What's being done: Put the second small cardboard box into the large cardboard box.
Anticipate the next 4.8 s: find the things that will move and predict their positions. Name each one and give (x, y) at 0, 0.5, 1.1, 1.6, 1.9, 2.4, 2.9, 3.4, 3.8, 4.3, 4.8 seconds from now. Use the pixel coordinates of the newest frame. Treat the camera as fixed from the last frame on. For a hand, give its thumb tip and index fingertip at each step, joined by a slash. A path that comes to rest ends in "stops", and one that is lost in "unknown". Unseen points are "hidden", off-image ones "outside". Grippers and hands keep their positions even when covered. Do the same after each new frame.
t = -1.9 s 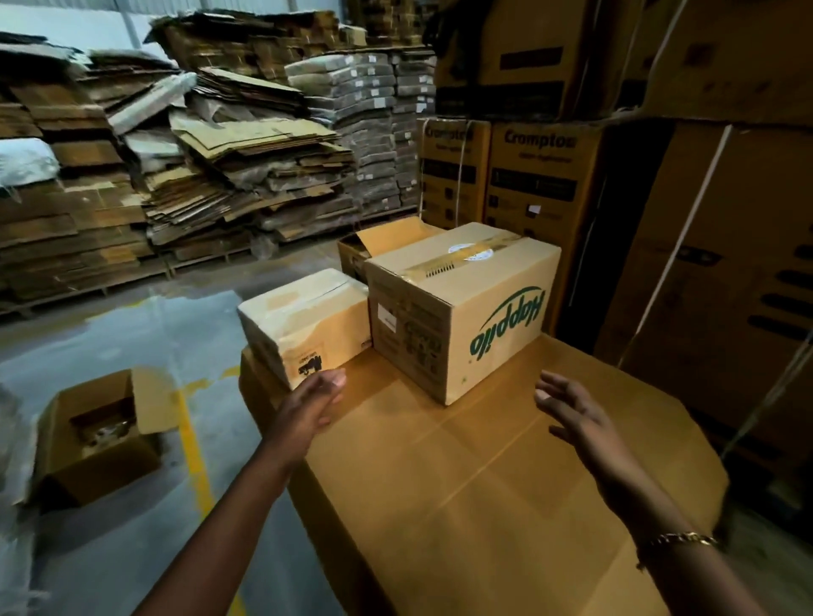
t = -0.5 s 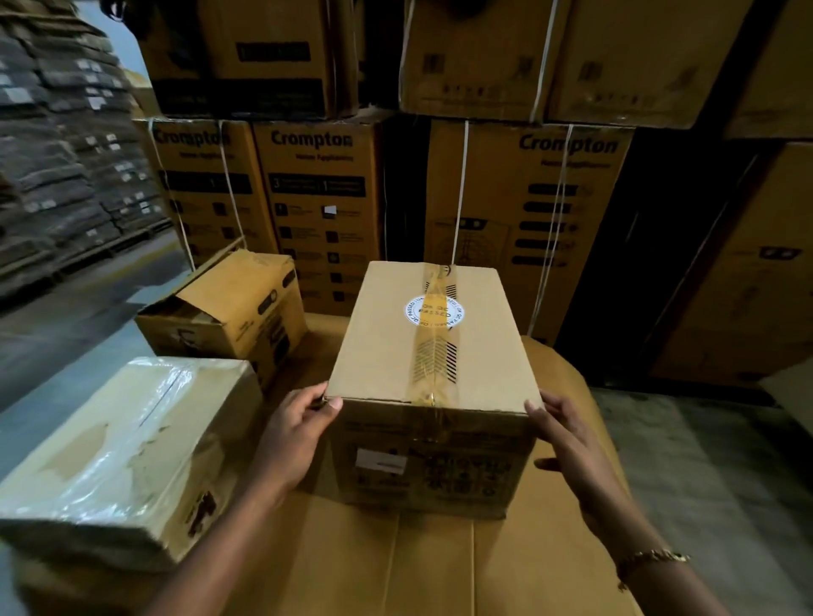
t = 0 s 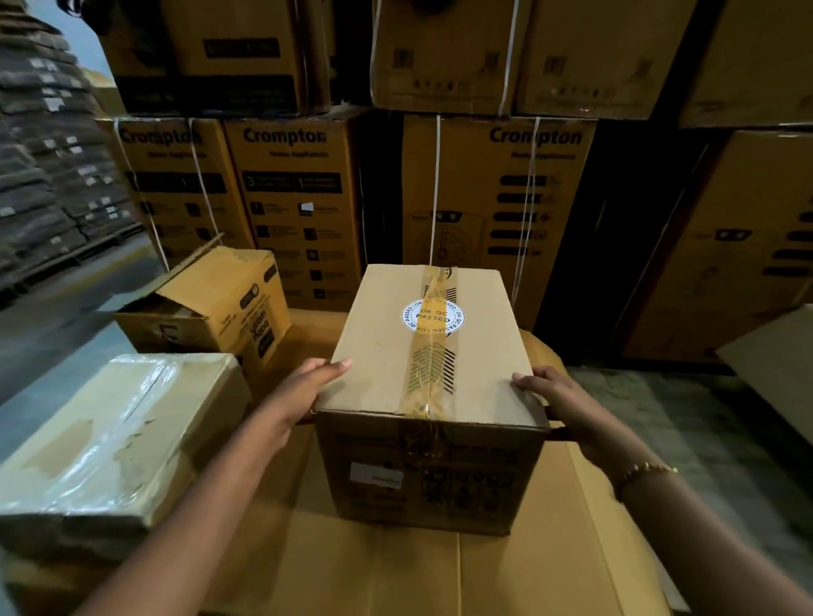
brown Happilo cardboard box: (432, 391) (431, 355) (428, 353) (426, 347) (429, 288) (426, 381) (422, 378) (444, 328) (555, 320) outside outside
left hand: (354, 361)/(343, 366) (378, 355)/(364, 358) (359, 440)/(344, 417) (360, 261)/(366, 281) (358, 296)/(337, 284) (344, 474)/(333, 466) (367, 354)/(370, 373) (386, 365)/(372, 347) (481, 377)/(463, 336) outside/(768, 355) outside
right hand: (511, 378)/(521, 380) (489, 349)/(508, 356) (521, 431)/(507, 402) (489, 262)/(498, 293) (497, 311)/(515, 291) (507, 491)/(501, 440) (480, 367)/(495, 384) (505, 379)/(527, 360) (627, 418)/(656, 389) outside outside

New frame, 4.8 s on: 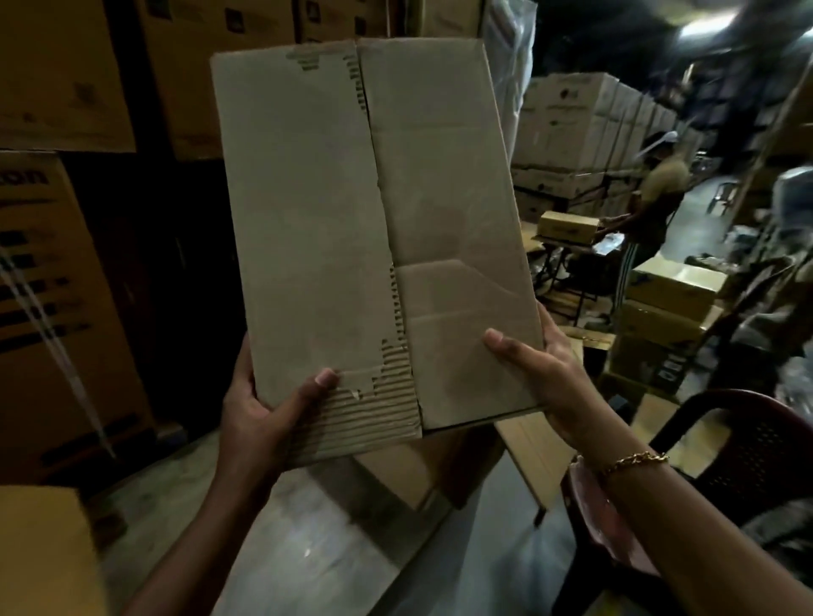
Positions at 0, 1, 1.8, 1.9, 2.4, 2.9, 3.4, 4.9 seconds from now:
brown Happilo cardboard box: (379, 251) (484, 181) (530, 224) (532, 225) (535, 236) (525, 266) (488, 292) (456, 326)
left hand: (326, 378)/(279, 326) (472, 222)/(434, 209) (528, 220)/(476, 227) (529, 218)/(482, 226) (526, 216)/(509, 218) (506, 261)/(485, 257) (482, 299)/(457, 302) (470, 336)/(429, 331)
right hand: (490, 338)/(506, 290) (529, 203)/(516, 193) (582, 195)/(533, 210) (572, 196)/(537, 213) (558, 212)/(541, 233) (549, 243)/(532, 266) (503, 277)/(498, 287) (467, 323)/(451, 306)

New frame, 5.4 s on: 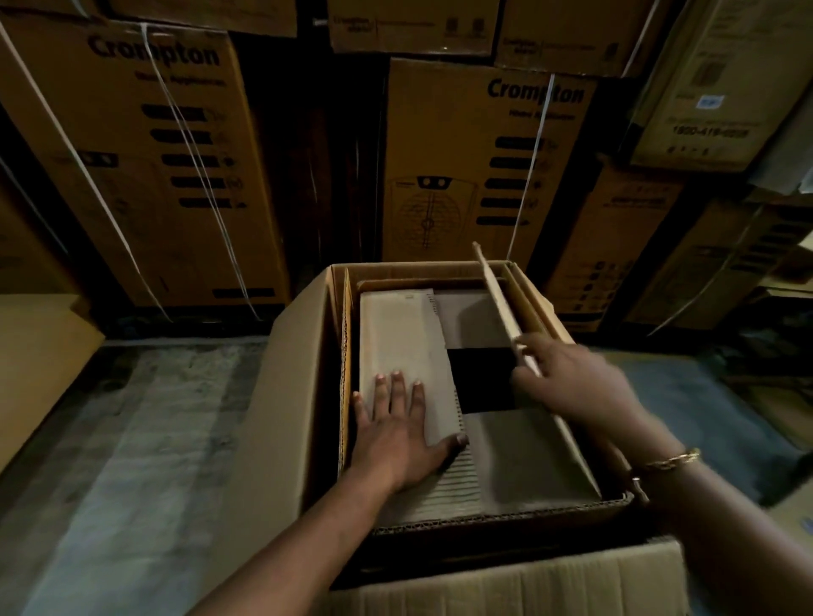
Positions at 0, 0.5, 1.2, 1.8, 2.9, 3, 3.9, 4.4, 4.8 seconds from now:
brown Happilo cardboard box: (464, 404) (500, 404) (466, 403) (490, 415) (480, 449) (474, 445) (440, 380) (433, 367) (432, 363)
left hand: (460, 434)/(416, 376) (480, 445)/(432, 379) (274, 435)/(257, 396) (373, 459)/(327, 399) (461, 528)/(406, 516) (462, 526)/(411, 526) (409, 287)/(381, 244) (373, 253)/(355, 262) (374, 252)/(359, 265)
right hand: (514, 365)/(518, 338) (636, 401)/(635, 366) (554, 410)/(550, 382) (628, 472)/(604, 471) (538, 489)/(547, 460) (519, 458)/(525, 426) (463, 283)/(484, 244) (468, 255)/(481, 263) (468, 251)/(479, 268)

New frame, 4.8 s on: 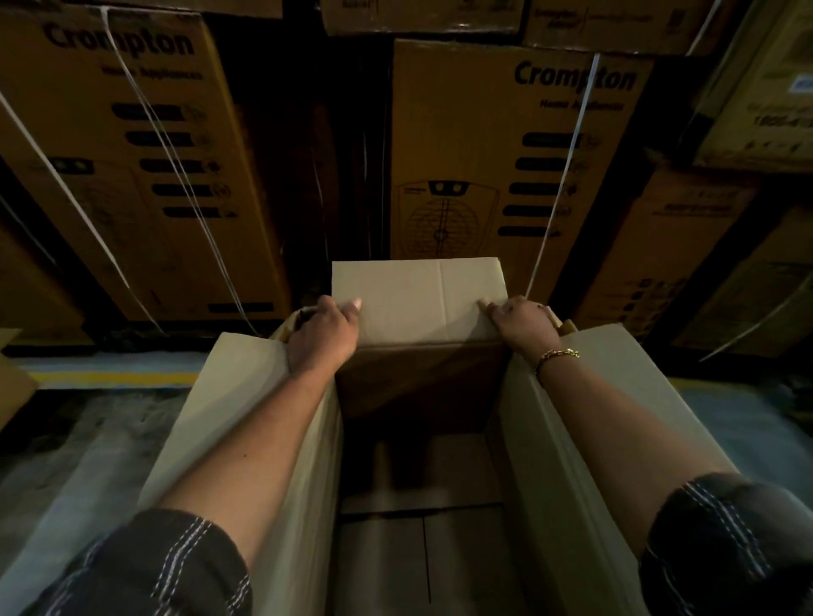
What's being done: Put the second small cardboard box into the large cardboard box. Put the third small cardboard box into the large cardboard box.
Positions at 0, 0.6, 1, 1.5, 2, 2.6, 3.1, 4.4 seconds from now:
brown Happilo cardboard box: (426, 464) (437, 493) (466, 603) outside outside outside outside hidden
left hand: (351, 299)/(334, 313) (335, 374)/(302, 329) (199, 566)/(118, 518) outside/(97, 607) outside unknown
right hand: (482, 296)/(498, 315) (557, 379)/(582, 329) (706, 528)/(735, 497) (760, 592)/(768, 615) (787, 594)/outside outside/(441, 487) unknown

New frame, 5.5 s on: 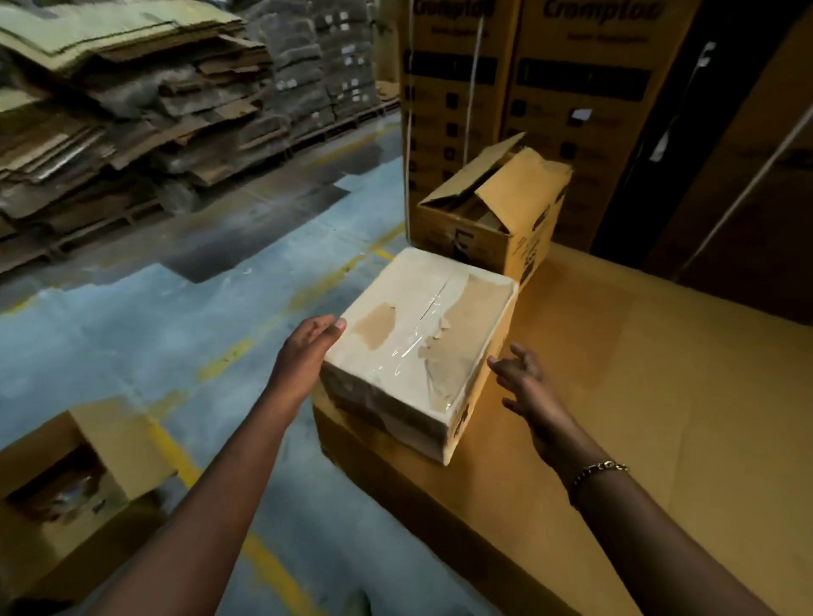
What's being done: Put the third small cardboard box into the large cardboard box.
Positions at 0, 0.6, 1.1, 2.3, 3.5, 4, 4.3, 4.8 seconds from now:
small white taped cardboard box: (419, 349) (518, 395) (680, 444) (727, 385) (685, 412) outside outside hidden
left hand: (344, 326)/(340, 324) (464, 373)/(449, 364) (668, 424)/(609, 401) (702, 270)/(699, 285) (684, 391)/(651, 383) outside outside unknown
right hand: (489, 359)/(507, 341) (569, 426)/(569, 424) (808, 505)/(790, 504) outside (803, 435)/(798, 458) outside unknown

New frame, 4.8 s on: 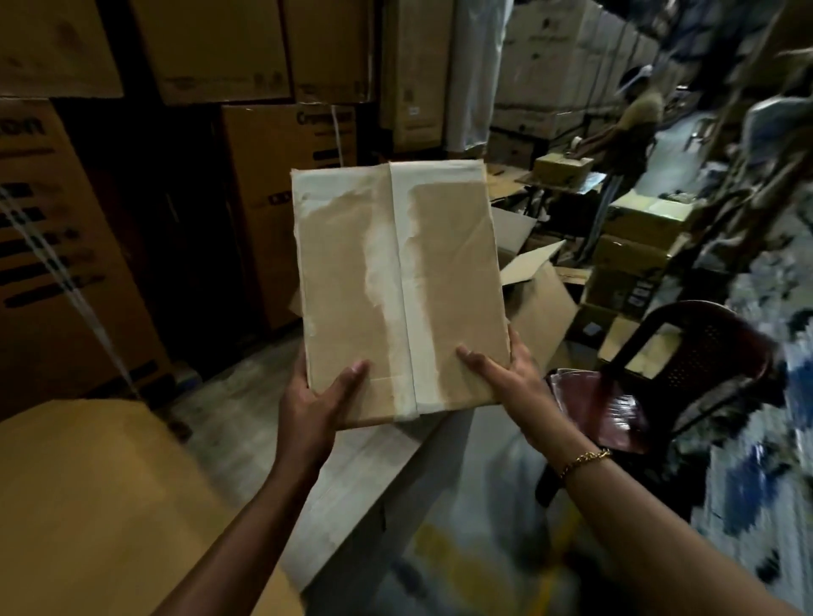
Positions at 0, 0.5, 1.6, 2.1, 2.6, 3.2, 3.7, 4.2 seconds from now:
small white taped cardboard box: (401, 292) (491, 176) (471, 174) (458, 228) (441, 254) (437, 274) (448, 266) (455, 255)
left hand: (365, 362)/(325, 337) (466, 225)/(431, 212) (466, 192)/(445, 190) (456, 247)/(439, 251) (434, 271)/(404, 267) (445, 292)/(416, 287) (464, 278)/(420, 279) (441, 262)/(427, 263)
right hand: (458, 349)/(480, 314) (530, 224)/(547, 208) (494, 169)/(487, 171) (475, 227)/(479, 230) (460, 253)/(460, 253) (449, 277)/(444, 261) (465, 246)/(453, 238) (476, 243)/(468, 240)

